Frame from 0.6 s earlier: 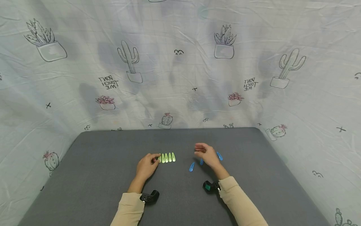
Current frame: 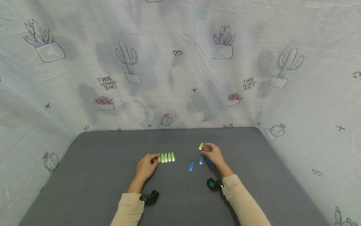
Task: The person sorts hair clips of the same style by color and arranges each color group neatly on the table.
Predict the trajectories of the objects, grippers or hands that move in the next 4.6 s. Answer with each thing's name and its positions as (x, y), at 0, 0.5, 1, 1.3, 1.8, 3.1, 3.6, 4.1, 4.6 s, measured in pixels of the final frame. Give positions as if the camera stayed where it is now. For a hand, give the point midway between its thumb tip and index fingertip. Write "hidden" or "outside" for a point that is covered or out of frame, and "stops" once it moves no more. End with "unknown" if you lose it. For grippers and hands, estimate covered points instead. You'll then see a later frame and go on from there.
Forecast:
green snap hair clip: (201, 146) (201, 146) (201, 146) (202, 146) (201, 146) (179, 155) stops
right hand: (202, 149) (201, 148) (200, 148) (201, 147) (200, 147) (177, 154) stops

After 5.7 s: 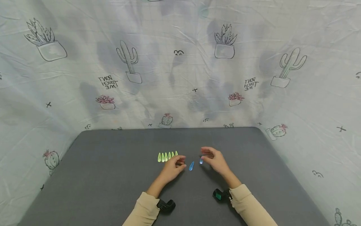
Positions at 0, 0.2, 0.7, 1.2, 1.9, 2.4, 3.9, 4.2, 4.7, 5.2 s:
blue snap hair clip: (191, 166) (191, 166) (192, 165) (193, 166) (192, 167) (190, 167) (159, 168) stops
blue snap hair clip: (220, 156) (220, 156) (220, 156) (219, 155) (219, 155) (220, 153) (219, 154) (219, 153) (219, 153) (201, 158)
left hand: (184, 162) (188, 164) (190, 166) (191, 167) (191, 166) (187, 166) (155, 167) (156, 169) stops
right hand: (200, 154) (208, 154) (220, 155) (219, 154) (218, 155) (218, 154) (218, 154) (218, 155) (218, 154) (200, 157)

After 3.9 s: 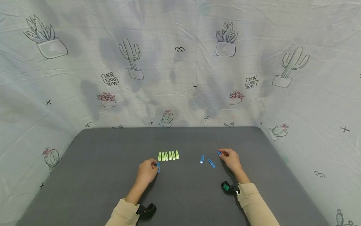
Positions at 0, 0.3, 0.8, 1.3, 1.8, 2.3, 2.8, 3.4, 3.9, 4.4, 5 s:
blue snap hair clip: (219, 154) (219, 153) (219, 153) (201, 157) (183, 165) (169, 167) (162, 167) stops
right hand: (219, 154) (218, 154) (218, 153) (200, 156) (180, 165) (166, 166) (160, 166) (161, 166) (176, 163) (192, 162) (209, 160)

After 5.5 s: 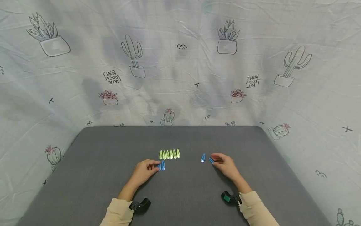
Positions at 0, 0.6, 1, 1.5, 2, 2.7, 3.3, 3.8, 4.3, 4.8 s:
blue snap hair clip: (212, 161) (211, 163) (209, 163) (195, 166) (181, 165) (168, 165) stops
right hand: (211, 161) (210, 162) (207, 161) (194, 164) (179, 165) (165, 164) (166, 163) (171, 160) (183, 159) (198, 157)

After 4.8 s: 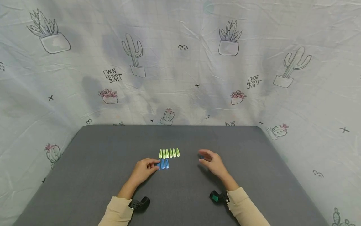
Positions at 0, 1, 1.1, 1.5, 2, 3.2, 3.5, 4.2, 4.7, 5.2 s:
blue snap hair clip: (203, 156) (202, 156) (202, 156) (201, 156) (199, 156) (174, 163) (171, 163) stops
right hand: (198, 157) (200, 157) (200, 157) (200, 156) (198, 155) (173, 162) (170, 162) (169, 163) (173, 161) (183, 161)

